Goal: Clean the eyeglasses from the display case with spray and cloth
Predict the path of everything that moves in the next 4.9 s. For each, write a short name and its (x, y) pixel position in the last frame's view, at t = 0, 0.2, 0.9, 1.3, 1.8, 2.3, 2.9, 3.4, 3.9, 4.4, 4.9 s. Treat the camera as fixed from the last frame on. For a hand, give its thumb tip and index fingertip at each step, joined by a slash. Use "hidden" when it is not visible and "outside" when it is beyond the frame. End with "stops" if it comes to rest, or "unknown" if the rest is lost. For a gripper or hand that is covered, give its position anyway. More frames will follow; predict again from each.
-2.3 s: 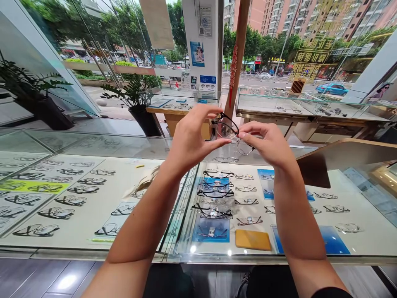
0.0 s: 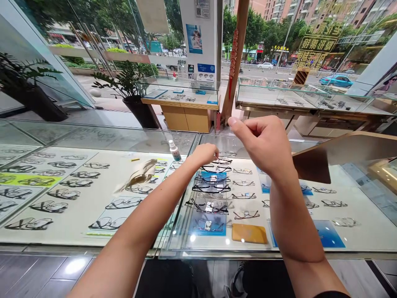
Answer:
left hand: (215, 158)/(216, 160) (215, 159)/(216, 160) (222, 147)/(225, 146) (220, 129)/(228, 126) (228, 130)/(237, 121) (230, 121)/(226, 122) (225, 115)/(220, 119) (222, 116)/(217, 121) (227, 119)/(223, 123) (216, 108)/(212, 115) (221, 113)/(215, 117)
right hand: (226, 117)/(247, 148) (225, 118)/(243, 147) (228, 118)/(242, 145) (230, 128)/(236, 142) (233, 118)/(235, 127) (231, 121)/(233, 126) (245, 113)/(242, 118) (256, 107)/(256, 92) (235, 119)/(228, 110) (237, 124)/(235, 125) (228, 127)/(226, 122)

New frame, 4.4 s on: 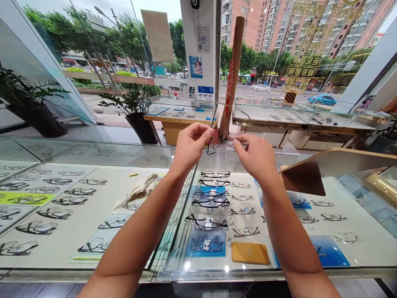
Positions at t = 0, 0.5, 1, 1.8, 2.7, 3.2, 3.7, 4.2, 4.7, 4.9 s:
thin half-rim eyeglasses: (219, 139) (222, 141) (222, 142) (238, 160) (217, 176) (210, 181) (211, 180) (223, 176) (226, 172) (227, 171)
small white spray bottle: (176, 162) (176, 162) (176, 163) (176, 164) (197, 181) (197, 184) (198, 186) (203, 191) (195, 183) (183, 168)
left hand: (217, 129)/(213, 134) (222, 133)/(216, 136) (225, 138)/(220, 142) (184, 165)/(178, 159) (199, 168)/(204, 182) (204, 170)/(204, 186) (204, 170)/(205, 186) (215, 178)/(205, 190) (202, 167)/(202, 178) (193, 164)/(193, 165)
right hand: (235, 141)/(233, 142) (227, 144)/(225, 140) (215, 144)/(215, 139) (236, 165)/(235, 162) (218, 176)/(216, 179) (212, 184)/(210, 189) (213, 184)/(211, 188) (222, 172)/(217, 175) (227, 170)/(221, 172) (228, 168)/(222, 171)

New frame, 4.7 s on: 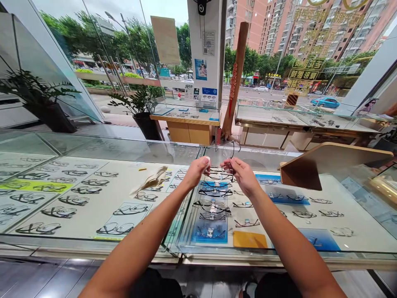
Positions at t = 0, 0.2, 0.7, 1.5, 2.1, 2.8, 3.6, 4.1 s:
thin half-rim eyeglasses: (230, 163) (231, 162) (231, 165) (231, 164) (234, 164) (226, 170) (223, 168) (239, 166)
small white spray bottle: (207, 164) (194, 156) (184, 158) stops
beige cleaning cloth: (153, 180) (153, 180) (153, 180) (148, 184) (201, 164) (224, 169) (222, 167) (224, 174)
left hand: (209, 159)/(208, 169) (200, 157)/(199, 159) (188, 163)/(187, 158) (163, 167)/(160, 164) (198, 142)/(195, 145) (223, 158)/(224, 162) (224, 161)/(222, 159) (221, 157)/(226, 164)
right hand: (231, 160)/(225, 163) (232, 159)/(226, 163) (231, 161)/(226, 164) (231, 162)/(226, 165) (234, 160)/(229, 162) (226, 167)/(220, 171) (222, 170)/(218, 177) (239, 157)/(231, 162)

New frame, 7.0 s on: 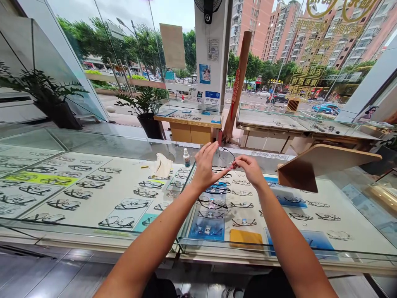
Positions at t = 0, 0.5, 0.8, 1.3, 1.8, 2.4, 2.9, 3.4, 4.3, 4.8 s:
left hand: (229, 168)/(219, 144) (229, 168)/(221, 153) (219, 156)/(206, 145) (218, 157)/(205, 147) (220, 159)/(209, 149) (221, 162)/(205, 149) (221, 159)/(209, 147) (222, 161)/(207, 148) (222, 158)/(209, 147) (223, 162)/(207, 149)
right hand: (235, 160)/(234, 164) (235, 161)/(233, 167) (231, 159)/(238, 150) (231, 162)/(243, 153) (232, 164)/(246, 154) (232, 164)/(240, 152) (233, 163)/(245, 151) (233, 162)/(243, 150) (234, 161)/(244, 152) (245, 156)/(243, 150)

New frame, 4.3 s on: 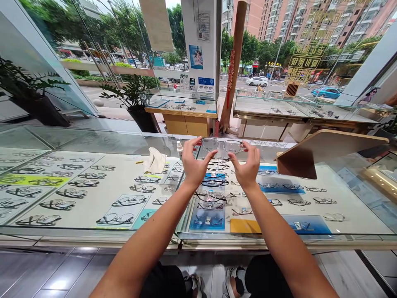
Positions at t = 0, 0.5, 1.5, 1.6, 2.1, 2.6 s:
left hand: (217, 150)/(203, 138) (219, 154)/(200, 141) (221, 157)/(214, 139) (222, 158)/(217, 139) (220, 159)/(217, 139) (225, 156)/(223, 159)
right hand: (231, 152)/(241, 142) (242, 147)/(241, 140) (233, 152)/(230, 151) (230, 153)/(229, 155) (225, 158)/(224, 160) (227, 156)/(224, 157)

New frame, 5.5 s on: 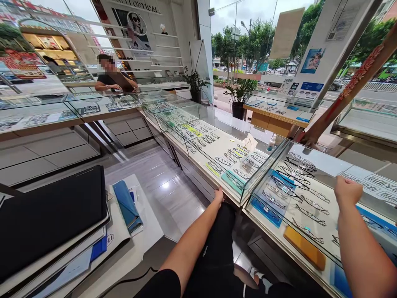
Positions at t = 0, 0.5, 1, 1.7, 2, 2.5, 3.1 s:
shallow white drawer: hidden (209, 187) (204, 188) (205, 187) (200, 184) (208, 179) (208, 179)

